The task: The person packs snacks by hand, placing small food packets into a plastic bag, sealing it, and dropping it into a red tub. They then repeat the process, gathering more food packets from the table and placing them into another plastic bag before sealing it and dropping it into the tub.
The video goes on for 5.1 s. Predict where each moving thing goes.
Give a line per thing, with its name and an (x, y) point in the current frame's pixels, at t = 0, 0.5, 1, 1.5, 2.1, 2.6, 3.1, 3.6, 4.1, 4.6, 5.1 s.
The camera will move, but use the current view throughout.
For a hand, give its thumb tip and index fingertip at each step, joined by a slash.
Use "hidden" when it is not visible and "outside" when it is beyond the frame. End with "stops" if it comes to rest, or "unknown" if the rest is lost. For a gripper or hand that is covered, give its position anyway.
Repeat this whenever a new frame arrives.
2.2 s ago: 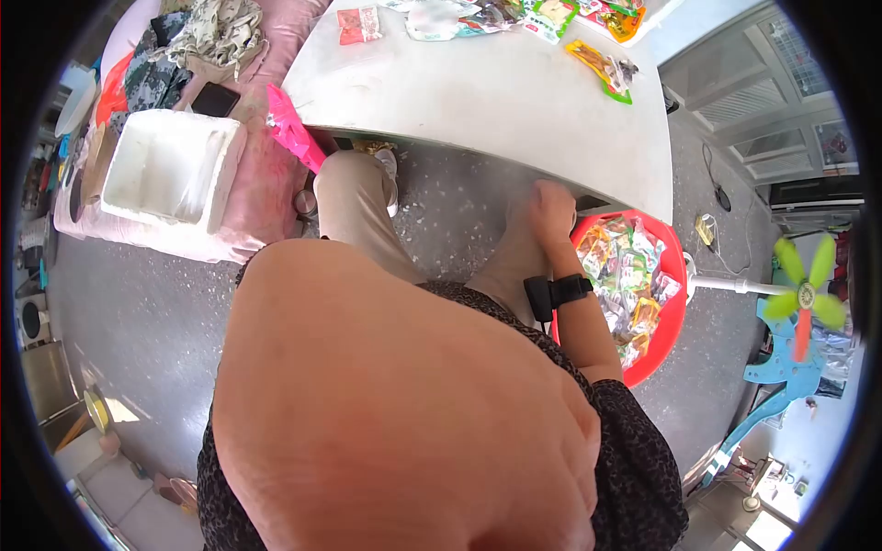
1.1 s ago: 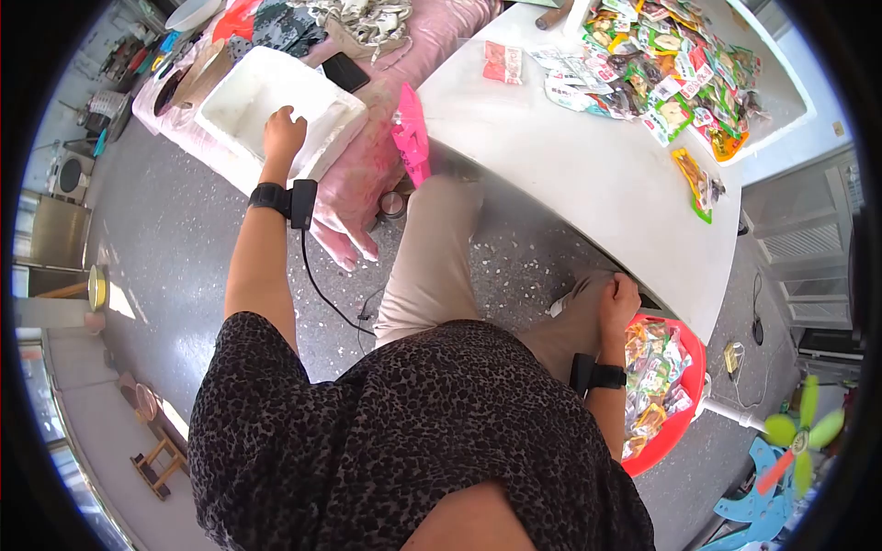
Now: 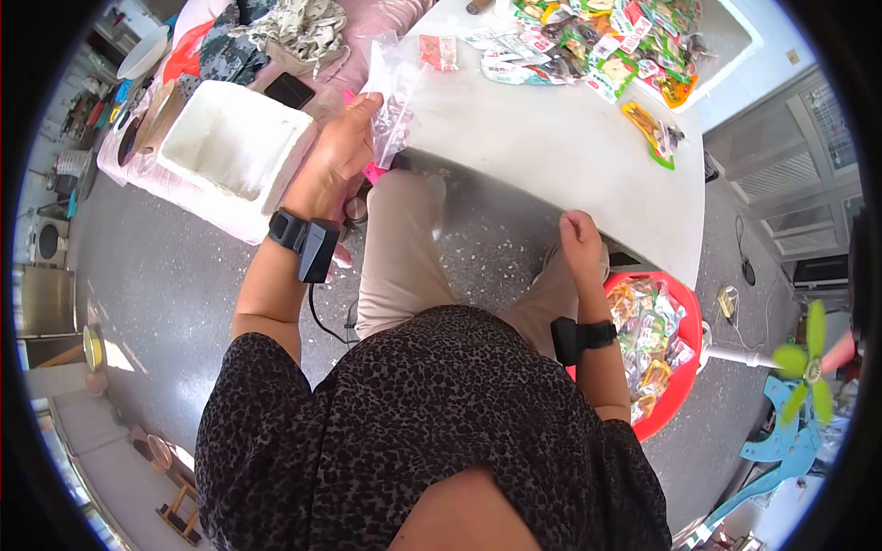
clear zip bag: (393, 96) (518, 202) (510, 191) (512, 187) (503, 198) (502, 194) (510, 178) (497, 80) (474, 113) (465, 110) (467, 110)
left hand: (379, 96)/(399, 96) (503, 182)/(505, 178) (538, 219)/(530, 205) (540, 206)/(535, 201) (541, 203)/(538, 203) (540, 211)/(537, 210) (538, 204)/(527, 206) (534, 136)/(534, 134) (517, 153)/(519, 145) stops
right hand: (564, 220)/(566, 214) (537, 186)/(531, 184) (546, 190)/(543, 184) (551, 192)/(546, 185) (547, 189)/(545, 185) (546, 195)/(544, 192) (550, 189)/(549, 184) (545, 131)/(544, 127) (557, 127)/(556, 124) (556, 79)/(555, 80) (572, 88)/(573, 88)

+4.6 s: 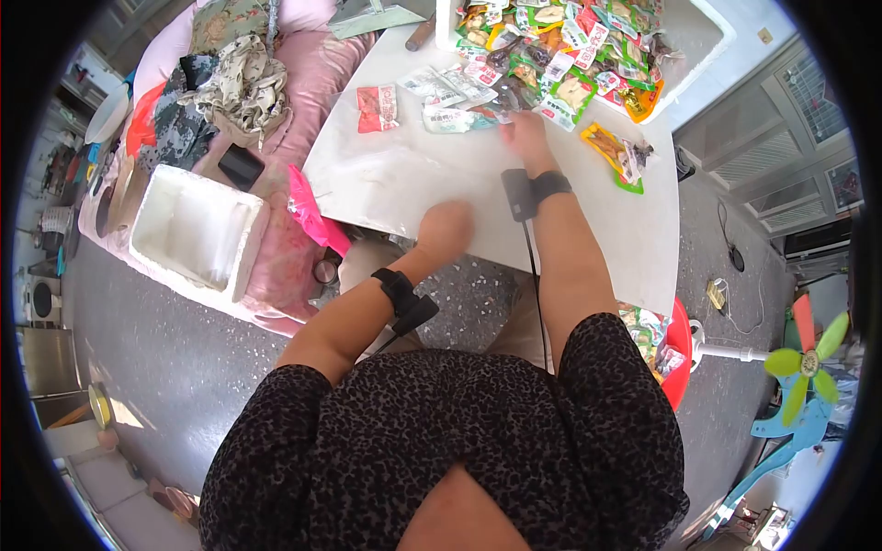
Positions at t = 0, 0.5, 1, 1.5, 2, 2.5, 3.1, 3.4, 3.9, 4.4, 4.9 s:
clear zip bag: (407, 179) (407, 181) (407, 179) (411, 185) (419, 193) (422, 196) (437, 206) (447, 209) (443, 202) (448, 194) (446, 192)
clear packet of dark snack: (633, 158) (633, 158) (633, 158) (633, 158) (633, 158) (633, 158) (633, 158) (633, 158) (633, 158) (637, 154) (657, 155)
clear packet of dark snack: (509, 98) (505, 105) (507, 107) (549, 176) (557, 187) (555, 236) (527, 245) (481, 217) (461, 214) (466, 209) (464, 206)
left hand: (466, 221)/(466, 215) (468, 222)/(466, 217) (469, 223)/(468, 215) (469, 219)/(471, 210) (481, 223)/(480, 218) (487, 217)/(485, 215) (514, 229)/(508, 227) (524, 228)/(518, 227) (518, 227)/(513, 226) (508, 236)/(507, 234) (509, 237)/(508, 233)
right hand: (506, 117)/(505, 117) (523, 126)/(525, 124) (525, 135)/(522, 129) (576, 207)/(576, 204) (576, 206)/(577, 198) (581, 251)/(576, 237) (548, 246)/(542, 239) (529, 242)/(524, 240) (544, 222)/(543, 217) (628, 163)/(644, 162) (675, 165)/(671, 167)

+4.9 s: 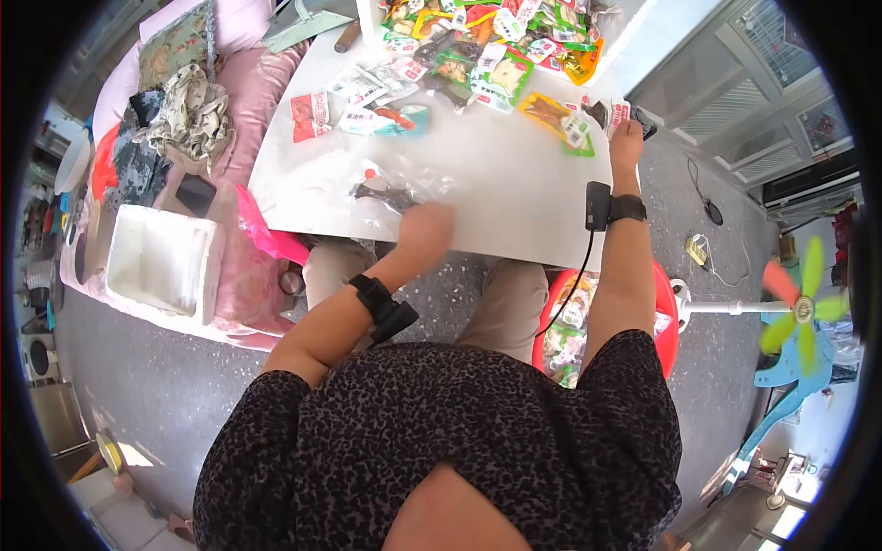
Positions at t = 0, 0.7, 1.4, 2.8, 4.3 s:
clear zip bag: (378, 186) (367, 198) (365, 201) (367, 177) (362, 199)
clear packet of dark snack: (604, 114) (510, 225) (495, 223) (396, 173) (390, 192)
clear packet of dark snack: (395, 197) (388, 202) (384, 202) (385, 185) (375, 204)
clear packet of dark snack: (446, 91) (446, 91) (446, 91) (446, 91) (481, 191)
left hand: (447, 220)/(446, 217) (440, 207)/(438, 204) (438, 213)/(434, 209) (441, 205)/(438, 196) (470, 222)/(476, 199)
right hand: (622, 120)/(618, 124) (559, 241)/(544, 234) (535, 243)/(522, 234) (472, 160)/(471, 163) (508, 233)/(510, 220)

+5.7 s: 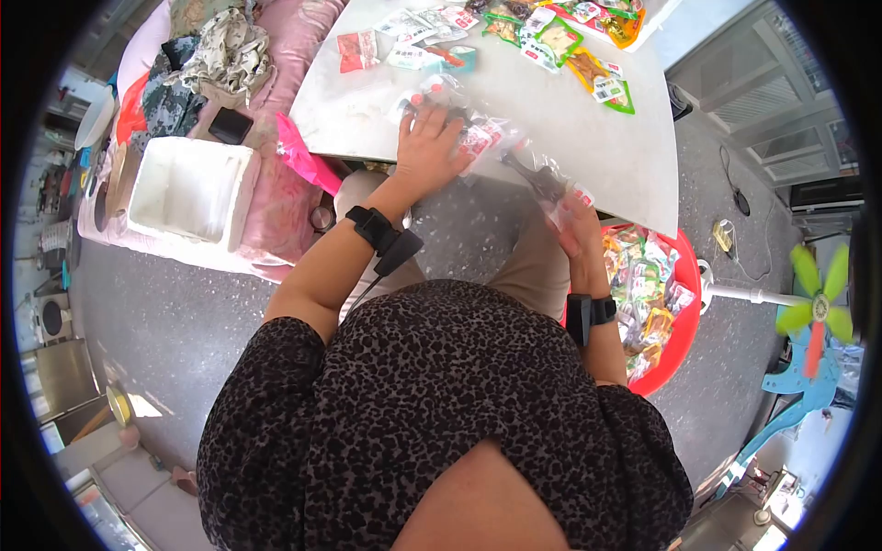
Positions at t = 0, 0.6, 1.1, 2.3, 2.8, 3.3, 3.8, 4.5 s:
clear zip bag: (430, 117) (438, 117) (433, 117) (423, 109) (432, 113) (459, 127) (497, 145) (501, 153)
clear packet of dark snack: (459, 118) (455, 118) (453, 111) (445, 101) (446, 107) hidden hidden hidden
clear packet of dark snack: hidden (439, 130) (433, 124) (419, 119) (420, 126) hidden hidden hidden
clear packet of dark snack: (546, 180) (528, 178) (480, 126) (437, 112) (438, 116) hidden hidden hidden
left hand: (468, 157)/(459, 123) (478, 162)/(477, 156) (484, 162)/(484, 155) (478, 155)/(481, 147) (465, 184)/(473, 158) (447, 160)/(459, 143) (459, 105)/(472, 100) (471, 111)/(480, 105)
right hand: (568, 193)/(561, 187) (553, 185)/(548, 182) (513, 137)/(503, 133) (477, 132)/(472, 125) (513, 117)/(515, 112) (520, 119)/(514, 108) (556, 128)/(555, 124) (555, 142)/(561, 121)

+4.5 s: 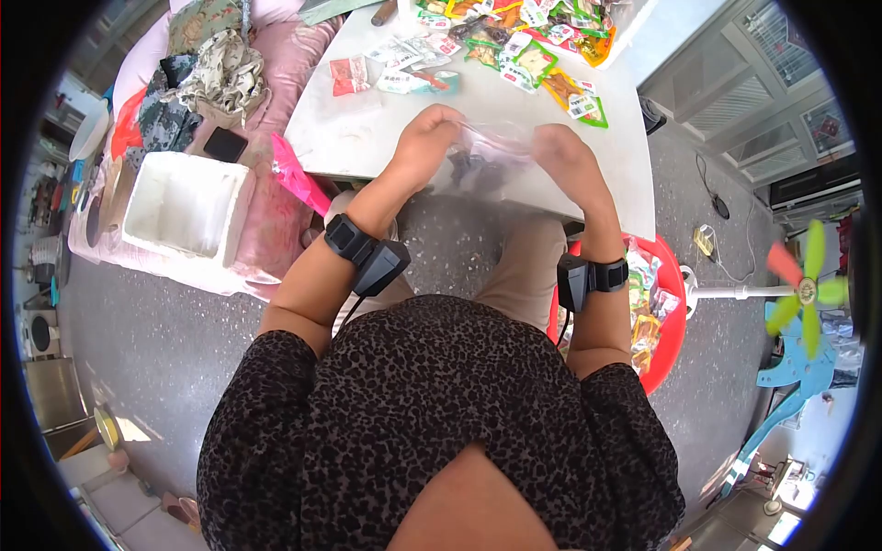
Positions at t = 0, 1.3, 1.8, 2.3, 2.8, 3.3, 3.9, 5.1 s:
clear zip bag: (485, 163) (494, 236) (515, 269) (623, 292) (632, 348) (618, 356) hidden hidden
left hand: (457, 126)/(465, 122) (498, 206)/(492, 208) (506, 254)/(503, 252) (464, 226)/(468, 224) (419, 241)/(420, 241) (417, 240)/(418, 240) (424, 235)/(425, 235) (206, 207)/(193, 212)
right hand: (533, 152)/(538, 133) (516, 222)/(518, 217) (520, 265)/(524, 260) (646, 310)/(645, 313) (666, 352)/(665, 356) (595, 339)/(593, 339) (570, 248)/(576, 239) (529, 231)/(532, 223)

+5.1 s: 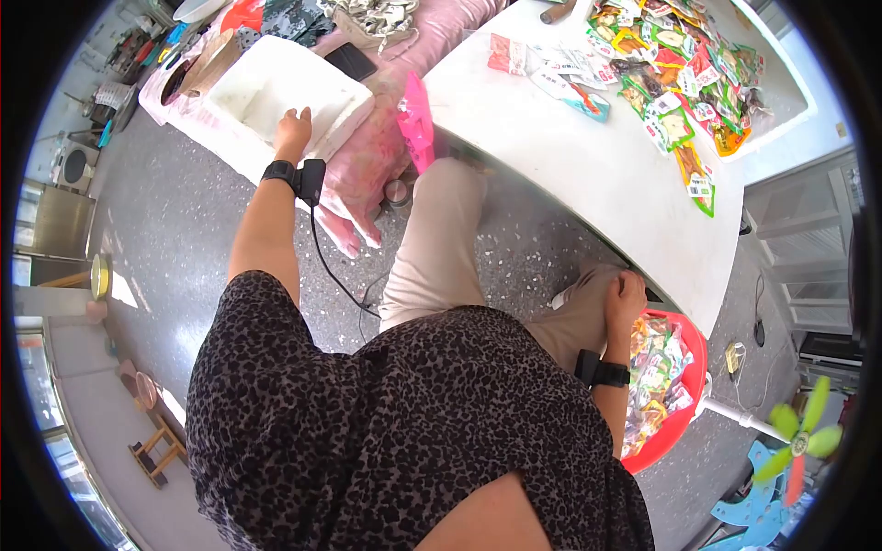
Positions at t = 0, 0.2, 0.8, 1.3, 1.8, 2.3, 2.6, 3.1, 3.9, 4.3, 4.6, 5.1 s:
clear zip bag: hidden hidden (343, 60) (545, 169) (557, 169) (550, 182) (546, 187) (547, 197) (558, 108) (516, 111) (511, 107) (509, 106)
left hand: (310, 111)/(292, 110) (313, 112)/(298, 111) (347, 80)/(344, 87) (559, 179)/(543, 183) (576, 186)/(570, 167) (577, 203)/(573, 199) (580, 209)/(575, 203) (583, 221)/(574, 212) (562, 139)/(561, 138) (526, 149)/(525, 147) stops
right hand: (617, 280)/(622, 274) (617, 280)/(622, 275) (616, 276)/(620, 271) (581, 193)/(577, 187) (591, 183)/(588, 180) (592, 196)/(584, 196) (593, 197)/(585, 197) (590, 205)/(583, 202) (589, 171)/(581, 170) (584, 148)/(586, 141) (592, 119)/(599, 98) (595, 127)/(593, 120)

